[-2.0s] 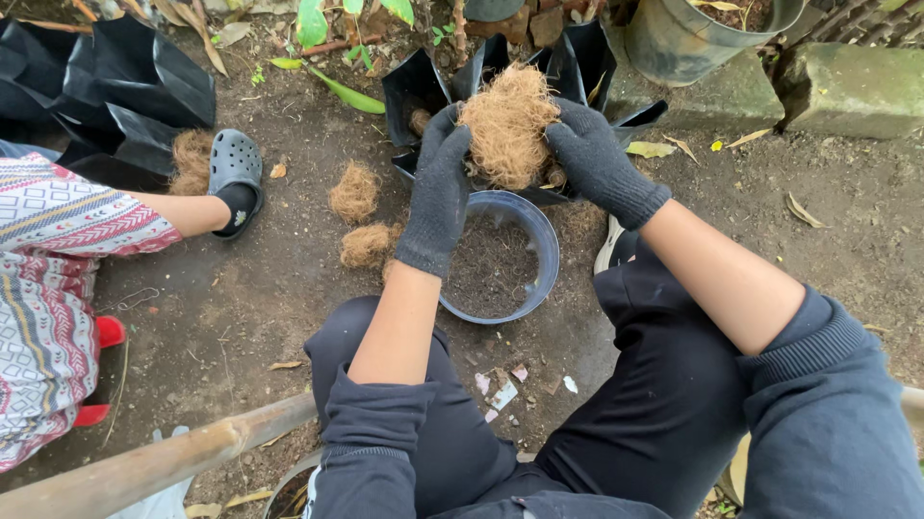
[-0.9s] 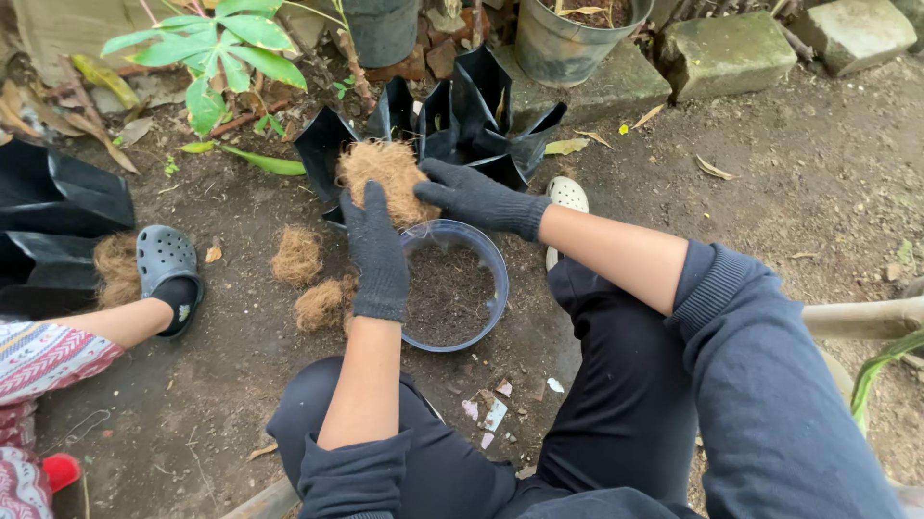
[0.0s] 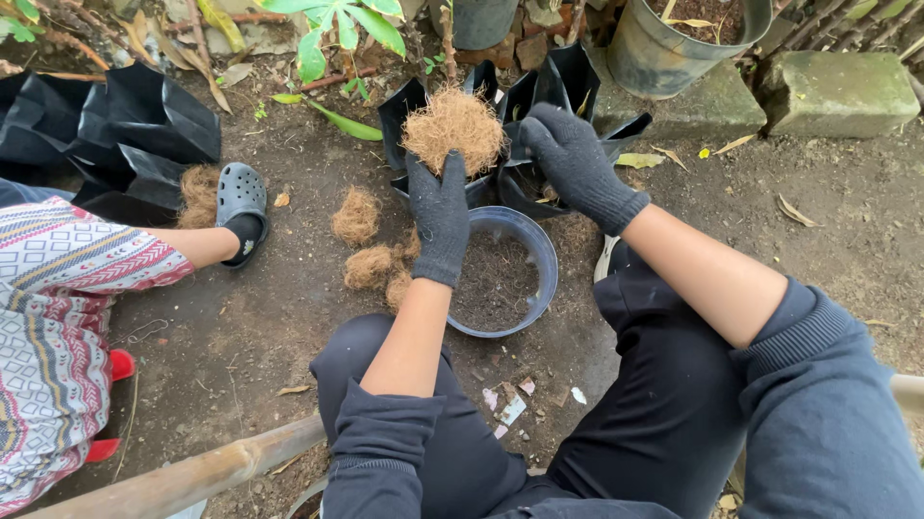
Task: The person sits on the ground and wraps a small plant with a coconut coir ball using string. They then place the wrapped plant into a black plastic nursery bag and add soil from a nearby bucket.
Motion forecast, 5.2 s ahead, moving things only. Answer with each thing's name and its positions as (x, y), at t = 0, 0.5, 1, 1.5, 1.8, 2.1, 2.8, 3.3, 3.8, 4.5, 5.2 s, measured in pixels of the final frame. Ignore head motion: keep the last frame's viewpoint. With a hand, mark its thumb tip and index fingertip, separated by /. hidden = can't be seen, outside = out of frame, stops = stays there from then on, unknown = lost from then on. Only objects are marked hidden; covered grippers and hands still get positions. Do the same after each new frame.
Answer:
large coconut coir ball: (453, 131) (487, 143) (495, 165) (480, 168) (494, 180) (501, 193) (501, 212) (494, 183) (483, 177) (517, 149) (446, 182)
left hand: (455, 155)/(431, 135) (491, 166)/(475, 143) (502, 168)/(465, 130) (459, 154)/(461, 151) (484, 163)/(489, 155) (471, 158)/(496, 157) (485, 187)/(491, 176) (479, 167)/(470, 156) (469, 157)/(465, 153) (461, 163)/(468, 163) (431, 168)/(455, 156)
right hand: (528, 126)/(530, 139) (513, 151)/(517, 155) (507, 178)/(506, 161) (492, 194)/(486, 170) (494, 205)/(490, 194) (499, 203)/(495, 205) (501, 209)/(506, 210) (501, 168)/(495, 156) (492, 149)/(486, 152) (528, 122)/(533, 125) (485, 185)/(472, 169)

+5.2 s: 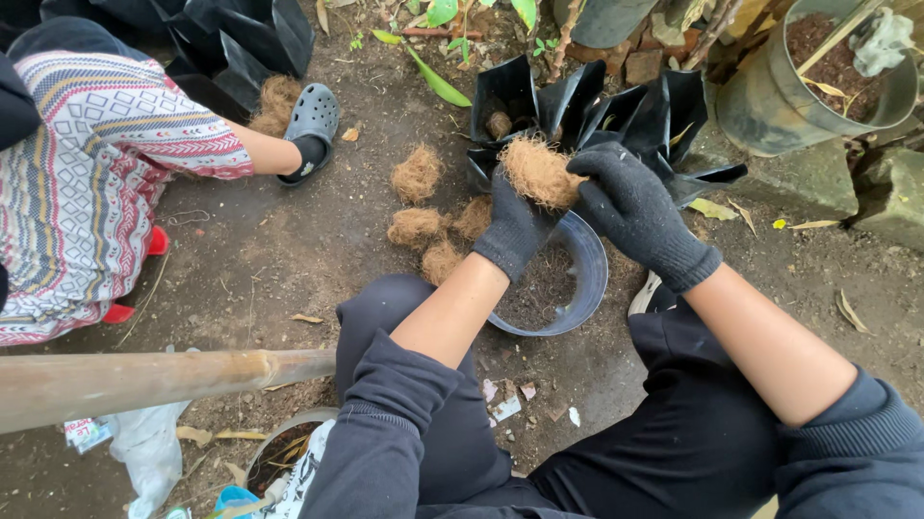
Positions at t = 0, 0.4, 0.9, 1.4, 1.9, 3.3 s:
large coconut coir ball: (539, 172) (552, 171) (557, 169) (558, 197) (553, 193) (558, 164)
left hand: (521, 153)/(551, 148) (534, 152)/(559, 140) (537, 157)/(559, 144) (559, 181)/(573, 166) (536, 171)/(560, 166) (542, 163)/(563, 146)
right hand: (584, 187)/(578, 168) (582, 171)/(577, 158) (593, 169)/(593, 154) (562, 219)/(560, 196) (572, 216)/(568, 185) (582, 187)/(578, 174)

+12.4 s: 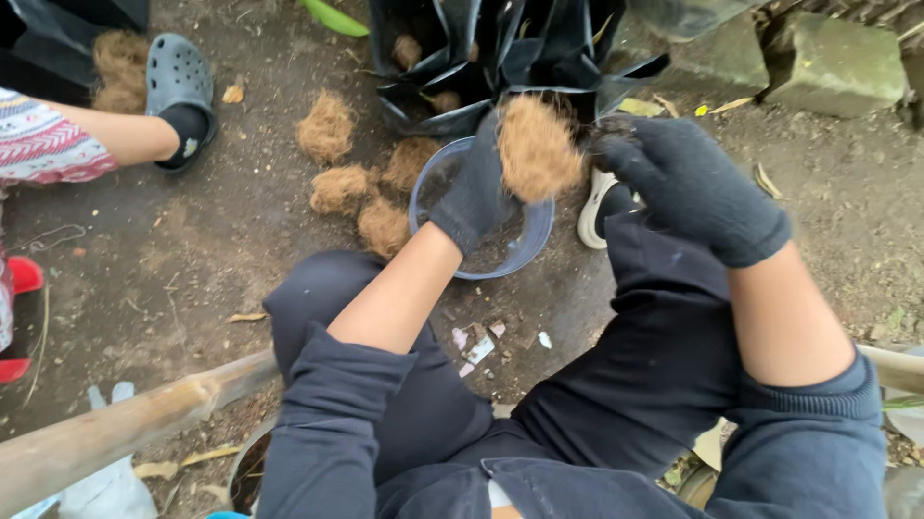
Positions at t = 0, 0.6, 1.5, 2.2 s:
large coconut coir ball: (537, 146) (522, 172) (516, 141) (517, 138)
left hand: (545, 153)/(546, 115) (531, 158)/(541, 146) (477, 109)/(508, 111) (483, 109)/(511, 101)
right hand: (597, 182)/(591, 153) (523, 184)/(539, 173) (531, 218)/(517, 138) (523, 210)/(512, 149)

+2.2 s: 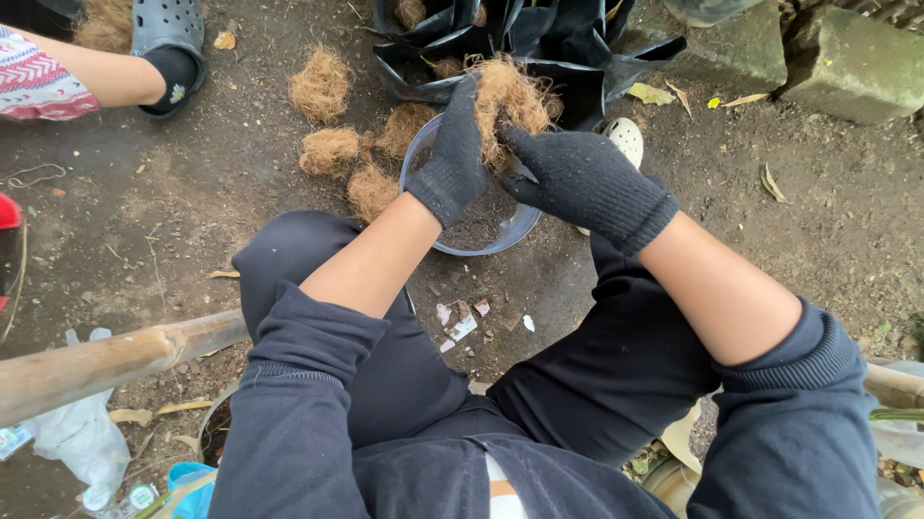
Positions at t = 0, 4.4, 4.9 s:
right hand: (508, 185)/(502, 120) (460, 216)/(454, 204) (479, 198)/(473, 192)

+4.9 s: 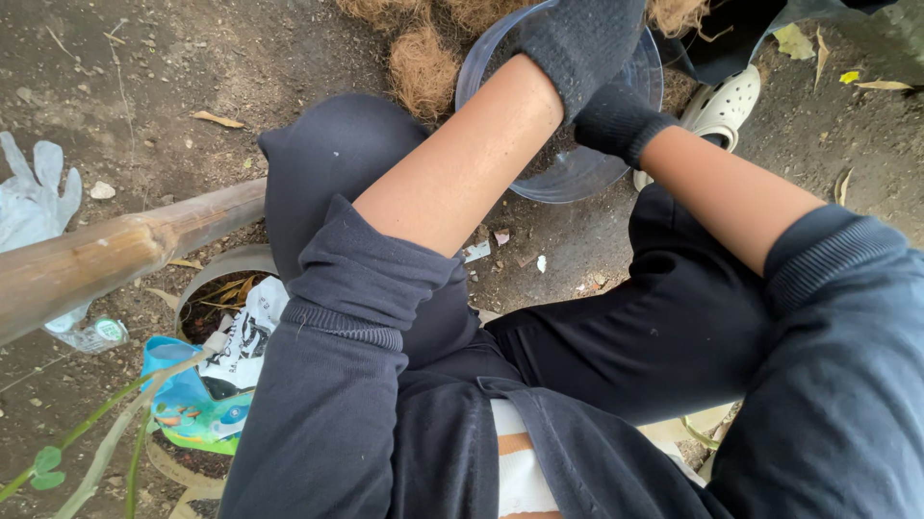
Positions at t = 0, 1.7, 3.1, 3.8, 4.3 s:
right hand: (564, 124)/(556, 112) (775, 192)/(762, 175) outside outside outside

